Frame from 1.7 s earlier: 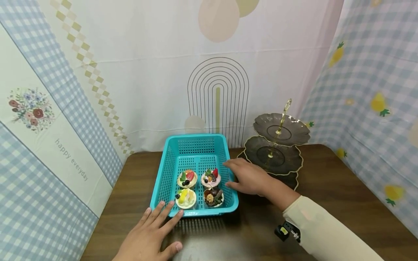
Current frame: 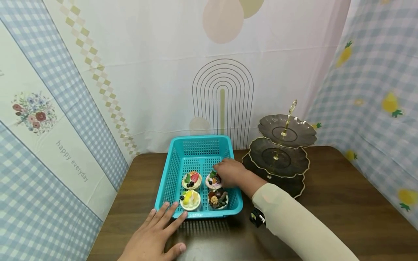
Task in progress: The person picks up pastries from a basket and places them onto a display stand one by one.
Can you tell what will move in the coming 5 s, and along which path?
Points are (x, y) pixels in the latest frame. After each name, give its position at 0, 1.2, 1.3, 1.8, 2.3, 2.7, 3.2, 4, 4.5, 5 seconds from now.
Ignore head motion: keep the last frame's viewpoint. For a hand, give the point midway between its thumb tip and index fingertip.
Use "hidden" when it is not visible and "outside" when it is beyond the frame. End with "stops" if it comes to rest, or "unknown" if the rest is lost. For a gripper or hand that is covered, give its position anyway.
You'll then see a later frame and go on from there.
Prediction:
pink frosted cupcake with strawberry: (214, 180) (211, 178) (211, 178) (209, 173) (210, 165) (210, 162) (217, 163) (241, 150) (259, 143) (275, 135)
right hand: (218, 176) (216, 180) (216, 181) (213, 176) (212, 168) (212, 166) (219, 168) (243, 154) (262, 148) (276, 142)

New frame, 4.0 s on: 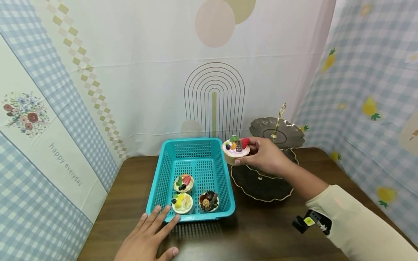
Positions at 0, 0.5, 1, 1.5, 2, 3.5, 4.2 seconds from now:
pink frosted cupcake with strawberry: (236, 149) (254, 141) (268, 133) (278, 131) (280, 133) stops
right hand: (238, 152) (256, 146) (269, 140) (279, 136) (281, 138) (287, 128) (282, 123)

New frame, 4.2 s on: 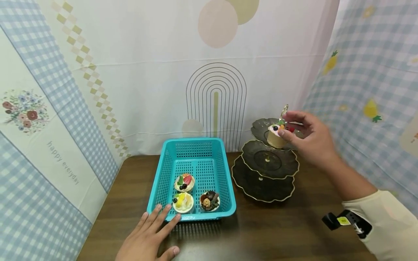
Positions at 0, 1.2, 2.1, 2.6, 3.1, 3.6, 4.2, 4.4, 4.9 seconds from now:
right hand: (283, 124) (221, 166) (205, 174) (200, 176) (197, 177) (195, 180) (193, 183) stops

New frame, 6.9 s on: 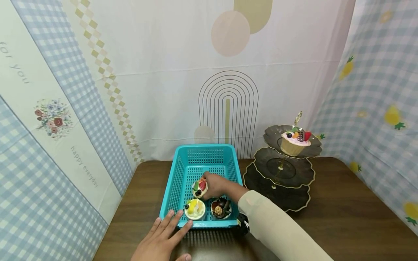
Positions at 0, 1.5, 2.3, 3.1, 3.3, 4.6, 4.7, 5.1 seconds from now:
cream fruit cupcake with green leaf: (201, 188) (210, 172) (232, 168) (253, 168) (260, 168) (291, 171) stops
right hand: (204, 189) (212, 173) (234, 169) (255, 169) (263, 170) (293, 173) stops

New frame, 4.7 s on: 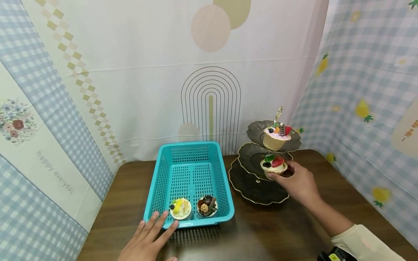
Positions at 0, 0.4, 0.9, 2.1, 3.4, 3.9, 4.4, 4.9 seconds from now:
right hand: (276, 168) (278, 167) (277, 167) (278, 165) (233, 190) (221, 192) (214, 199) (213, 203)

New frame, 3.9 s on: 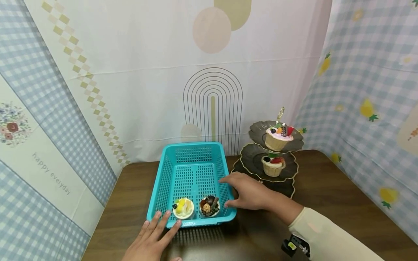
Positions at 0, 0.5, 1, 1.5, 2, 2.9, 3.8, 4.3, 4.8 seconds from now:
chocolate cupcake with cookie: (210, 206) (210, 206) (210, 206) (209, 206) (206, 206) (204, 193) (209, 183) (217, 185) (229, 185)
right hand: (223, 192) (216, 199) (215, 203) (215, 207) (209, 206) (207, 193) (213, 182) (221, 183) (233, 183)

